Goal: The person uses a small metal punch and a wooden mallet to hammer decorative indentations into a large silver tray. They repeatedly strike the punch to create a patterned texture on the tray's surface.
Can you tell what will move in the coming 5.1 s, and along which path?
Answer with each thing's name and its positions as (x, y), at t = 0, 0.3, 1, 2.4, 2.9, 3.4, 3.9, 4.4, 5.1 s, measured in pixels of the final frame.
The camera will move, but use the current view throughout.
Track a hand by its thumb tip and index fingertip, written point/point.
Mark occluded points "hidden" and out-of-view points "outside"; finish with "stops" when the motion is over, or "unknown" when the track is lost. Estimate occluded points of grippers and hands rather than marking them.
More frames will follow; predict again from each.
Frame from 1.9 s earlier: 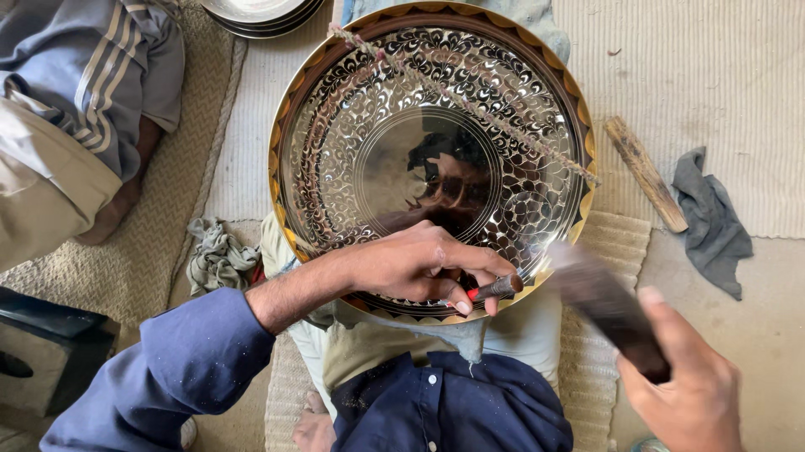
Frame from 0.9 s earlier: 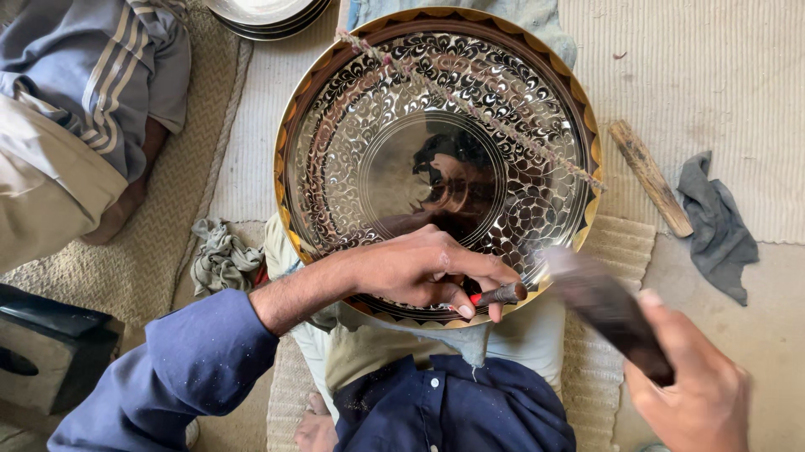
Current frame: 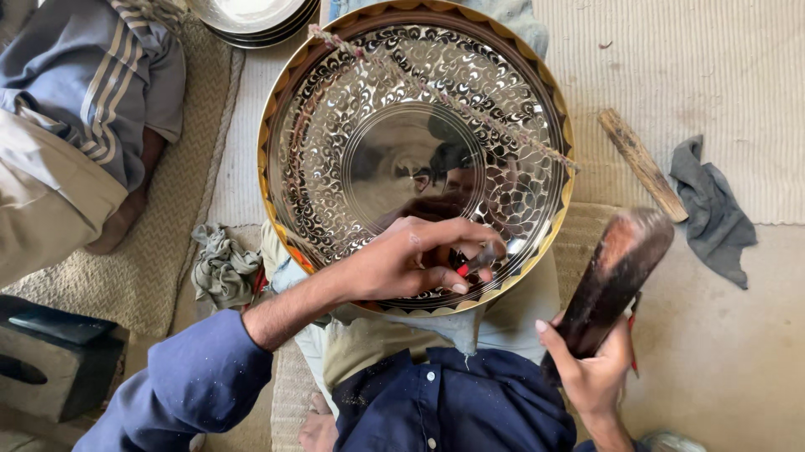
small metal punch with red band: (478, 261) (482, 279) (482, 266) (476, 268) (483, 265) (477, 267) (462, 233) (475, 255) (473, 244)
dark wooden mallet: (606, 291) (713, 320) (713, 327) (576, 277) (626, 247) (570, 281) (606, 268) (712, 325) (586, 227)
left hand: (464, 289)/(501, 241) (460, 294)/(506, 261) (464, 289)/(500, 251) (468, 292)/(499, 246) (468, 293)/(502, 247) (467, 291)/(497, 247) (459, 264)/(471, 209) (462, 278)/(491, 233) (462, 270)/(484, 220)
right hand: (543, 324)/(572, 312) (618, 345)/(714, 317) (606, 331)/(640, 312) (619, 309)/(596, 245) (600, 313)/(640, 231) (605, 319)/(595, 252) (541, 302)/(577, 287) (647, 307)/(717, 290) (584, 288)/(617, 215)

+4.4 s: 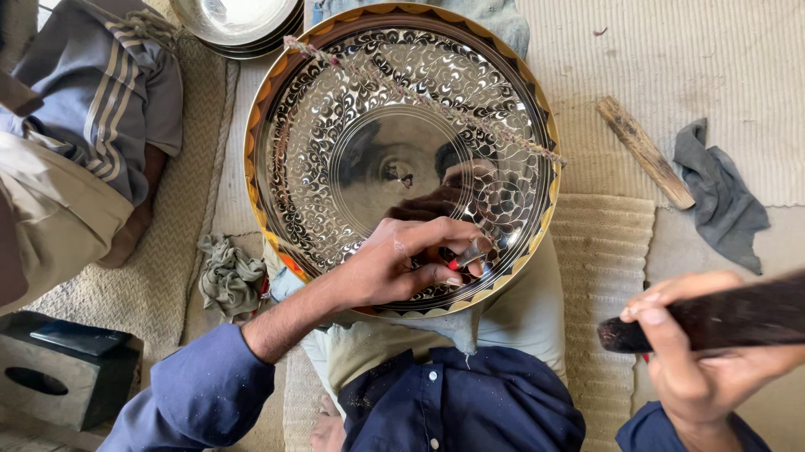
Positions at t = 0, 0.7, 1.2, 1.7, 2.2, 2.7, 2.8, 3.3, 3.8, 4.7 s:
small metal punch with red band: (469, 256) (466, 245) (468, 246) (468, 248) (469, 249) (440, 227) (444, 229) (458, 240) (452, 233) (453, 232)
dark wooden mallet: (717, 320) (583, 223) (584, 212) (559, 231) (598, 205) (588, 256) (617, 271) (722, 270) (717, 152) (578, 178)
left hand: (458, 279)/(483, 234) (457, 271)/(476, 221) (459, 272)/(475, 226) (457, 271)/(476, 229) (460, 275)/(477, 230) (445, 251)/(446, 213) (448, 257)/(450, 214) (456, 266)/(465, 222) (457, 259)/(455, 212) (458, 258)/(452, 208)
right hand: (649, 303)/(722, 283) (585, 285)/(613, 209) (594, 283)/(611, 192) (605, 283)/(589, 202) (597, 286)/(598, 201) (569, 298)/(600, 254) (546, 300)/(566, 283) (624, 283)/(659, 275) (609, 256)/(678, 187) (598, 249)/(614, 140)

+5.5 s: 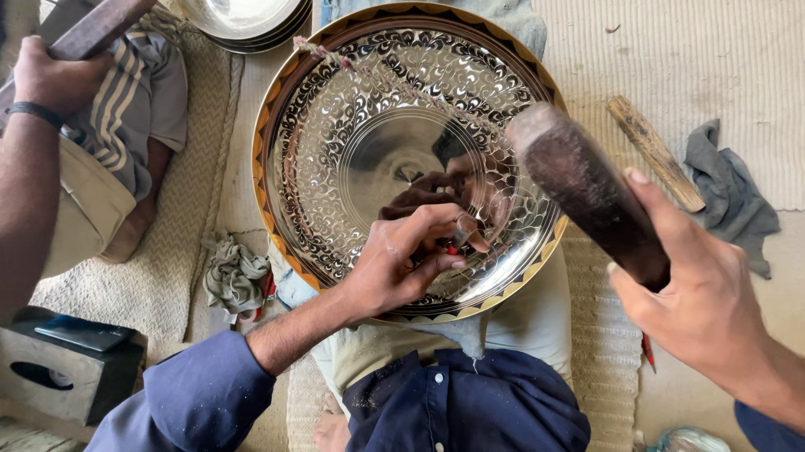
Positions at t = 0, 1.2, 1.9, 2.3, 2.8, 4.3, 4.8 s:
small metal punch with red band: (459, 237) (444, 236) (431, 222) (436, 234) (439, 230) (419, 226) (489, 271)
dark wooden mallet: (595, 197) (578, 206) (559, 208) (558, 217) (534, 167) (628, 213) (678, 315)
left hand: (460, 260)/(462, 216) (449, 253)/(442, 216) (449, 247)/(437, 209) (446, 249)/(435, 211) (444, 248)/(440, 215) (435, 251)/(429, 215) (478, 308)/(509, 255)
right hand: (620, 262)/(636, 161) (639, 239)/(649, 166) (615, 245)/(564, 171) (604, 229)/(544, 181) (597, 228)/(583, 130) (596, 270)/(640, 201) (589, 348)/(630, 334)

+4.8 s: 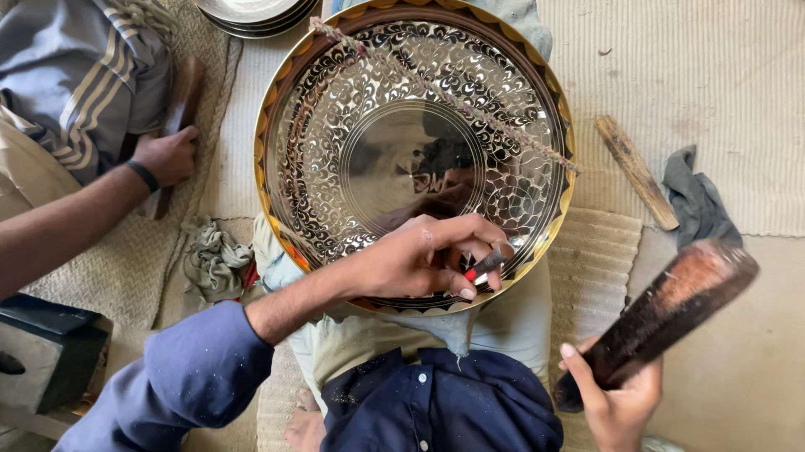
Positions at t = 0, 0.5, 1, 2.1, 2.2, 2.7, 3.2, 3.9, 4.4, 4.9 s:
small metal punch with red band: (487, 264) (493, 284) (493, 284) (495, 286) (495, 287) (495, 287) (489, 270) (483, 254) (483, 254) (478, 260)
dark wooden mallet: (654, 320) (722, 407) (654, 296) (620, 308) (646, 301) (634, 310) (592, 292) (698, 227) (590, 232) (592, 266)
left hand: (474, 299)/(507, 249) (473, 309)/(517, 274) (474, 309)/(518, 277) (469, 304)/(516, 278) (473, 307)/(513, 282) (473, 305)/(516, 283) (480, 291)/(512, 249) (473, 281)/(496, 240) stops
right hand: (570, 349)/(609, 337) (639, 375)/(725, 354) (627, 356)/(660, 298) (655, 352)/(664, 287) (649, 354)/(684, 281) (666, 353)/(661, 289) (615, 345)/(633, 281) (624, 283)/(699, 225) (603, 295)/(605, 216) (616, 294)/(609, 218)

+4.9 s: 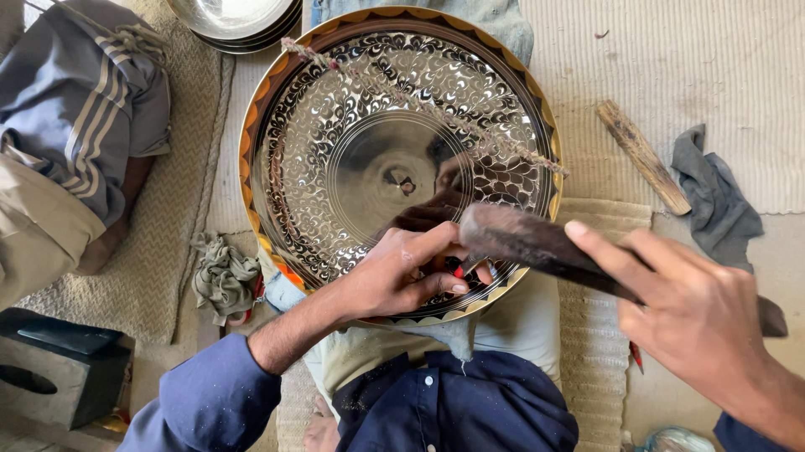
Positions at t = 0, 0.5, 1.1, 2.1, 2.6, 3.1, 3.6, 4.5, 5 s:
small metal punch with red band: (469, 264) (474, 261) (475, 264) (461, 239) (460, 244) (463, 247) stops
dark wooden mallet: (591, 261) (604, 234) (620, 237) (588, 247) (563, 225) (562, 225) (573, 228) (578, 245) (567, 240)
left hand: (467, 289)/(483, 245) (465, 287)/(483, 246) (464, 288)/(486, 248) (458, 269)/(467, 220) (451, 267)/(463, 231) (452, 271)/(467, 231) (449, 272)/(468, 235) (451, 274)/(472, 233) (456, 262)/(465, 229)
right hand: (619, 287)/(605, 210) (633, 295)/(622, 210) (648, 296)/(626, 217) (639, 282)/(599, 212) (613, 270)/(590, 200) (612, 271)/(609, 186) (629, 271)/(603, 191) (641, 279)/(620, 193) (629, 262)/(613, 192)

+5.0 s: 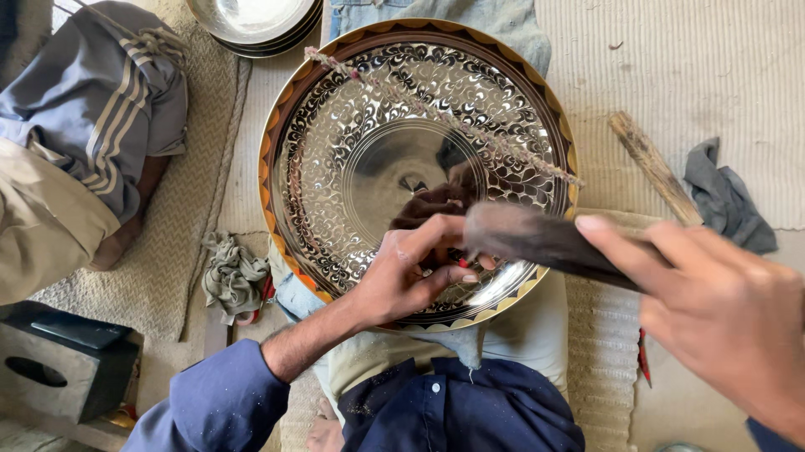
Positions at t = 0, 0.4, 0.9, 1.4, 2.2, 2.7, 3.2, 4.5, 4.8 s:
small metal punch with red band: (470, 256) (474, 251) (474, 247) (476, 250) (477, 251) (474, 252) (459, 224) (490, 258) (486, 260)
dark wooden mallet: (579, 247) (635, 217) (571, 234) (587, 228) (630, 210) (590, 247) (586, 269) (575, 255) (599, 248)
left hand: (467, 267)/(476, 234) (462, 268)/(481, 232) (466, 268)/(482, 236) (465, 270)/(486, 236) (467, 273)/(484, 234) (472, 272)/(482, 233) (467, 251)/(469, 204) (468, 280)/(498, 242) (467, 281)/(497, 244)
right hand: (642, 270)/(626, 200) (665, 257)/(677, 218) (630, 276)/(599, 207) (626, 270)/(630, 194) (643, 267)/(629, 191) (655, 275)/(625, 205) (574, 295)/(619, 247) (620, 308)/(627, 243) (616, 308)/(647, 235)

